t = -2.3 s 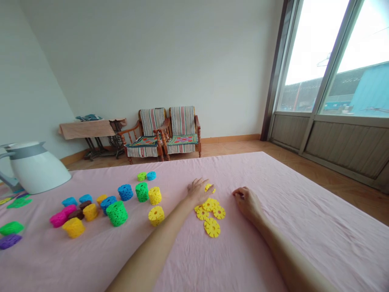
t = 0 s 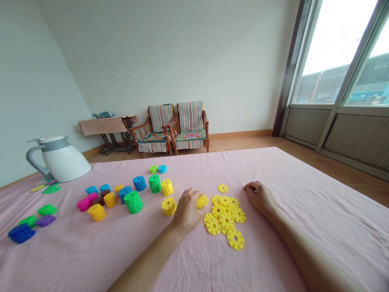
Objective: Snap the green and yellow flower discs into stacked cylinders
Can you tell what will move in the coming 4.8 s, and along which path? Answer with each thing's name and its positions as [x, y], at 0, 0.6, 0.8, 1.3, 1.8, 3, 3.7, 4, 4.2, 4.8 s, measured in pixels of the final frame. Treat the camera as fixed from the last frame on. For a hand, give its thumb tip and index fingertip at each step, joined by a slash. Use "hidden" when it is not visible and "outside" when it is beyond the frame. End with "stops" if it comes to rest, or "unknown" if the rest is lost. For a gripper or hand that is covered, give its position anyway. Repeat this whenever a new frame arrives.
yellow flower disc: [214, 226] [214, 226] [213, 226] [204, 206] [202, 202] hidden hidden hidden hidden hidden
yellow flower disc: [210, 219] [210, 219] [210, 219] [210, 219] [210, 219] [201, 200] hidden hidden hidden hidden
left hand: [205, 205]/[207, 198] [212, 218]/[213, 208] [218, 241]/[217, 220] [206, 213]/[206, 205] [200, 207]/[201, 203] [201, 205]/[203, 199] [217, 218]/[222, 204] [220, 221]/[223, 209] [220, 222]/[221, 211] [218, 227]/[219, 216]

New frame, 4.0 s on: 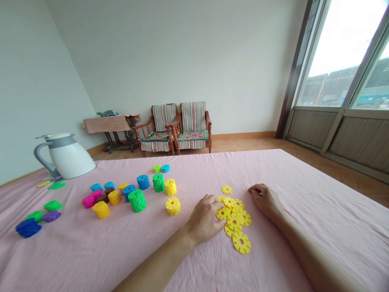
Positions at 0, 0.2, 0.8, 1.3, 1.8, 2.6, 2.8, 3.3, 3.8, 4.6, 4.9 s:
short stack of yellow flower discs: [205, 201] [205, 201] [205, 201] [205, 201] [205, 202] [206, 203] [206, 203] [206, 203] [205, 201] [235, 188] [238, 188]
bunch of loose yellow flower discs: [235, 215] [235, 215] [235, 215] [235, 215] [235, 215] [235, 217] [232, 217] [227, 227] [232, 229] [237, 224] [238, 226]
yellow flower disc: [223, 213] [222, 214] [222, 219] [203, 201] [205, 202] hidden hidden hidden hidden hidden hidden
yellow flower disc: [242, 243] [242, 243] [242, 243] [242, 243] [242, 243] [242, 243] [242, 243] [242, 243] [242, 243] [242, 243] [250, 259]
left hand: [224, 222]/[228, 211] [225, 224]/[225, 212] [223, 229]/[224, 217] [204, 206]/[206, 196] [205, 207]/[206, 195] [200, 238]/[213, 236] [196, 232]/[208, 225] [189, 229]/[198, 226] [191, 230]/[200, 228] [249, 232]/[236, 201] [264, 260]/[249, 215]
right hand: [254, 191]/[248, 192] [254, 191]/[248, 192] [254, 193]/[248, 193] [250, 187]/[246, 188] [250, 189]/[246, 190] [226, 201]/[223, 188] [227, 213]/[221, 198] [214, 213]/[204, 201] [206, 207]/[197, 194] [234, 192]/[228, 179] [236, 192]/[231, 180]

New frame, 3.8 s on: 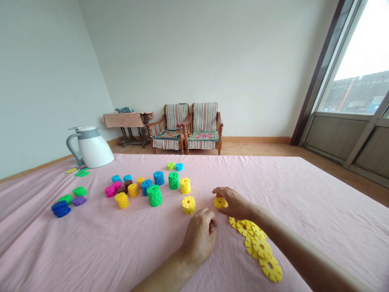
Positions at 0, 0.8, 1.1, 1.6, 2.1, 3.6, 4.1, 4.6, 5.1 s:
tall stack of yellow flower discs: [188, 205] [188, 205] [188, 205] [188, 205] [188, 205] [189, 204] [194, 198] stops
short stack of yellow flower discs: [221, 203] [251, 193] [254, 193] [249, 197] [224, 205] [208, 207] stops
bunch of loose yellow flower discs: [251, 235] [256, 231] [257, 233] [227, 222] [193, 240] [172, 244] stops
yellow flower disc: [270, 267] [270, 267] [275, 269] [235, 275] [197, 279] [196, 274] stops
left hand: [207, 230]/[217, 229] [271, 240]/[255, 207] [289, 273]/[269, 223] [242, 241]/[244, 235] [200, 252]/[206, 248] [185, 214]/[188, 200] [191, 206]/[192, 195] [182, 209]/[190, 211] [180, 211]/[194, 210]
right hand: [222, 209]/[212, 195] [250, 197]/[244, 183] [253, 198]/[247, 184] [248, 201]/[242, 187] [224, 211]/[217, 194] [245, 199]/[247, 189] [246, 199]/[247, 189] [225, 199]/[219, 185] [199, 207]/[191, 184]

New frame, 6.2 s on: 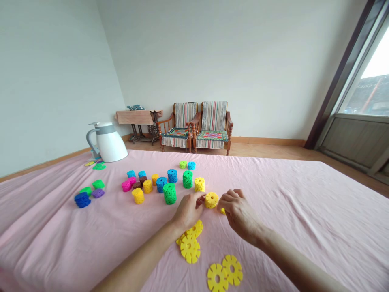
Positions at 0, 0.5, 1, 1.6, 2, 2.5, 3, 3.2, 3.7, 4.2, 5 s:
tall stack of yellow flower discs: [211, 200] [210, 200] [210, 200] [209, 193] stops
left hand: [202, 205]/[210, 194] [204, 204]/[213, 197] [197, 209]/[208, 210] [204, 204]/[215, 206] [199, 206]/[204, 189] [205, 206]/[202, 182] [207, 207]/[201, 181] [207, 207]/[201, 180] [206, 207]/[201, 179] [194, 204]/[201, 195] [199, 200]/[210, 201]
right hand: [225, 206]/[220, 215] [224, 204]/[216, 209] [222, 212]/[216, 215] [222, 201]/[215, 205] [227, 195]/[216, 187] [223, 199]/[213, 196] [222, 199]/[212, 196] [223, 199]/[213, 196] [223, 198]/[210, 189] [233, 214]/[225, 198] [228, 203]/[224, 199]

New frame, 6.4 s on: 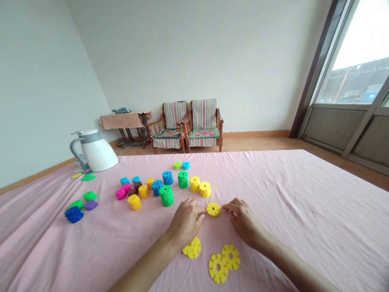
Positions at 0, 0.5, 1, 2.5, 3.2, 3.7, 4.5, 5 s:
yellow flower disc: hidden hidden [195, 224] [215, 205] [216, 206] [216, 206] hidden hidden
yellow flower disc: hidden hidden hidden hidden [197, 223] [196, 224] [215, 206] [216, 206]
left hand: [203, 215]/[209, 217] [206, 213]/[210, 219] [194, 211]/[200, 208] [219, 215]/[220, 203] [196, 220]/[206, 214] [191, 231]/[206, 224] [217, 214]/[218, 200] [191, 230]/[204, 222]
right hand: [236, 216]/[221, 210] [234, 219]/[220, 213] [242, 215]/[230, 211] [247, 218]/[238, 219] [248, 220]/[238, 218] [248, 220]/[237, 219] [249, 221]/[239, 221] [249, 221]/[237, 218]

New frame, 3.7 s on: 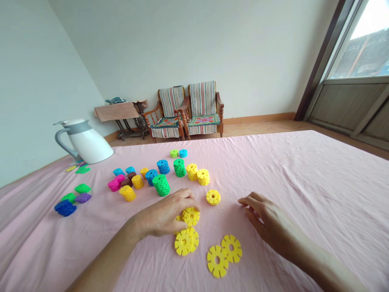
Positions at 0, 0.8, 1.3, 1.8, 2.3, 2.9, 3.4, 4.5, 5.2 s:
yellow flower disc: [191, 216] [213, 194] [213, 195] [213, 195] hidden hidden hidden hidden hidden
yellow flower disc: hidden hidden [191, 213] [196, 198] [212, 193] [213, 195] [213, 195] hidden hidden
yellow flower disc: hidden hidden hidden [193, 216] [193, 216] [193, 216] [191, 213] [212, 193] [213, 194]
left hand: [186, 223]/[203, 215] [216, 203]/[216, 188] [186, 222]/[201, 212] [194, 207]/[208, 191] [212, 201]/[219, 191] [207, 201]/[214, 190] [188, 220]/[200, 210] [214, 201]/[221, 185] [227, 253]/[231, 232]

